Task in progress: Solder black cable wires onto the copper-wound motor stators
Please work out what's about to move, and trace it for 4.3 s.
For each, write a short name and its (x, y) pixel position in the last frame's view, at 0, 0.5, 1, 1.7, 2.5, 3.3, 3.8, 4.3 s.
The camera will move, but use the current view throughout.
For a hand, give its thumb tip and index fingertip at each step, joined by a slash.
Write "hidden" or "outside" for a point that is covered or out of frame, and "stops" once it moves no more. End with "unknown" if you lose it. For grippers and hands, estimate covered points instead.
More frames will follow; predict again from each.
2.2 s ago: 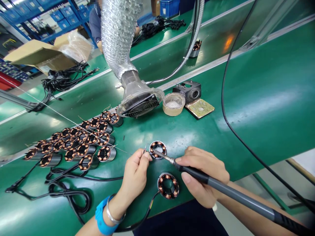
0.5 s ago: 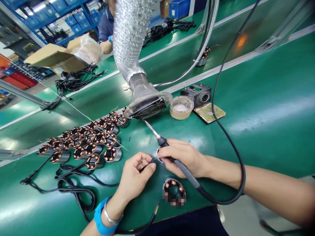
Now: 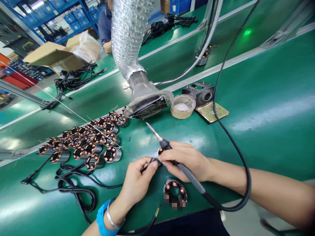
soldering iron: (178, 163) (175, 162) (174, 158) (171, 161) (171, 162) (183, 180) (144, 159) (105, 137)
copper-wound motor stator: (164, 155) (164, 155) (163, 156) (162, 159) (163, 159) (169, 160) (140, 149) (110, 138)
copper-wound motor stator: (175, 194) (175, 194) (175, 194) (175, 194) (175, 194) (176, 195) (141, 176) (107, 158)
black power cable: (79, 172) (80, 170) (77, 172) (78, 171) (74, 177) (73, 190) (77, 189) outside
black power cable: (81, 195) (81, 195) (81, 195) (81, 195) (81, 195) (80, 213) (89, 199) outside
left hand: (157, 163)/(158, 168) (153, 159)/(154, 163) (153, 160)/(149, 162) (154, 162)/(154, 162) (154, 162)/(157, 167) (80, 196)/(96, 187) (69, 198)/(79, 179) outside
right hand: (167, 159)/(161, 162) (165, 158)/(158, 160) (163, 155)/(155, 153) (163, 158)/(153, 159) (161, 161)/(152, 159) (177, 185)/(163, 173) unknown

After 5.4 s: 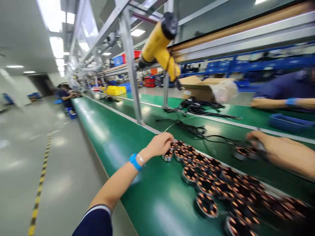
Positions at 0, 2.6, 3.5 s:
bundle of black cables: (109, 99) (109, 99) (102, 101)
left hand: (167, 143)/(171, 143) (76, 124)/(76, 126) (89, 116)/(85, 115)
right hand: (246, 138)/(250, 143) (105, 122)/(106, 121) (105, 104)/(106, 104)

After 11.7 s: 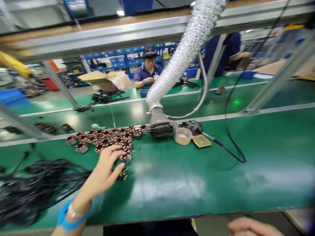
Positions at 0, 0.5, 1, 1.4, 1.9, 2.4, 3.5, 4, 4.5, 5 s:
soldering iron: (207, 136) (217, 139) (230, 145) (225, 141) (229, 150) (195, 159) (167, 172) (169, 170) (168, 172) (170, 169)
copper-wound motor stator: (126, 157) (126, 157) (126, 157) (126, 157) (126, 157) (125, 157) (158, 171) (162, 172) (162, 173) (164, 171)
thin solder wire: (113, 117) (113, 117) (125, 115) (136, 112) (128, 114) stops
left hand: (120, 162)/(125, 155) (127, 161)/(127, 162) (128, 155)/(127, 160) (145, 160)/(143, 164) (146, 166)/(147, 168) (126, 157)/(120, 154) (148, 166)/(147, 172) (152, 169)/(151, 175) (156, 178)/(156, 187) (126, 149)/(125, 146)

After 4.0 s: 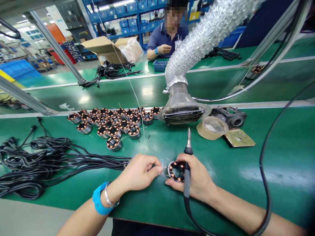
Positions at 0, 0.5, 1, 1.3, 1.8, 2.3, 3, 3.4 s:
soldering iron: (188, 172) (192, 174) (202, 177) (207, 174) (214, 185) (208, 166) (213, 170) (214, 172)
copper-wound motor stator: (177, 171) (177, 172) (179, 169) (181, 167) (181, 180) (182, 189) stops
copper-wound motor stator: (134, 132) (134, 132) (134, 131) (147, 138) (166, 151) (175, 160) stops
left hand: (166, 169)/(162, 174) (170, 181)/(168, 189) (133, 136)/(132, 132) (152, 142)/(147, 141) (153, 138)/(155, 141) (164, 150)/(167, 158) (164, 144)/(161, 148) (171, 151)/(162, 158)
right hand: (169, 178)/(178, 160) (171, 177)/(177, 161) (176, 175)/(180, 159) (178, 173)/(182, 158) (179, 196)/(184, 167) (177, 171)/(186, 159) (177, 172)/(184, 160) (177, 171)/(184, 162)

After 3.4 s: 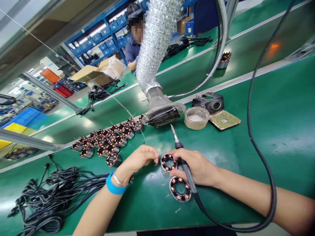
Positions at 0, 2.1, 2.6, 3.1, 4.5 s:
soldering iron: (186, 167) hidden (185, 182) (187, 181) (181, 193)
copper-wound motor stator: (181, 188) (181, 188) (176, 182) (182, 183) (170, 189)
black power cable: hidden (87, 203) (82, 212) (64, 223) (73, 228)
left hand: (160, 154)/(155, 163) (96, 197)/(97, 197) (101, 201)/(103, 205) (165, 194)/(164, 195) (155, 171)/(159, 180)

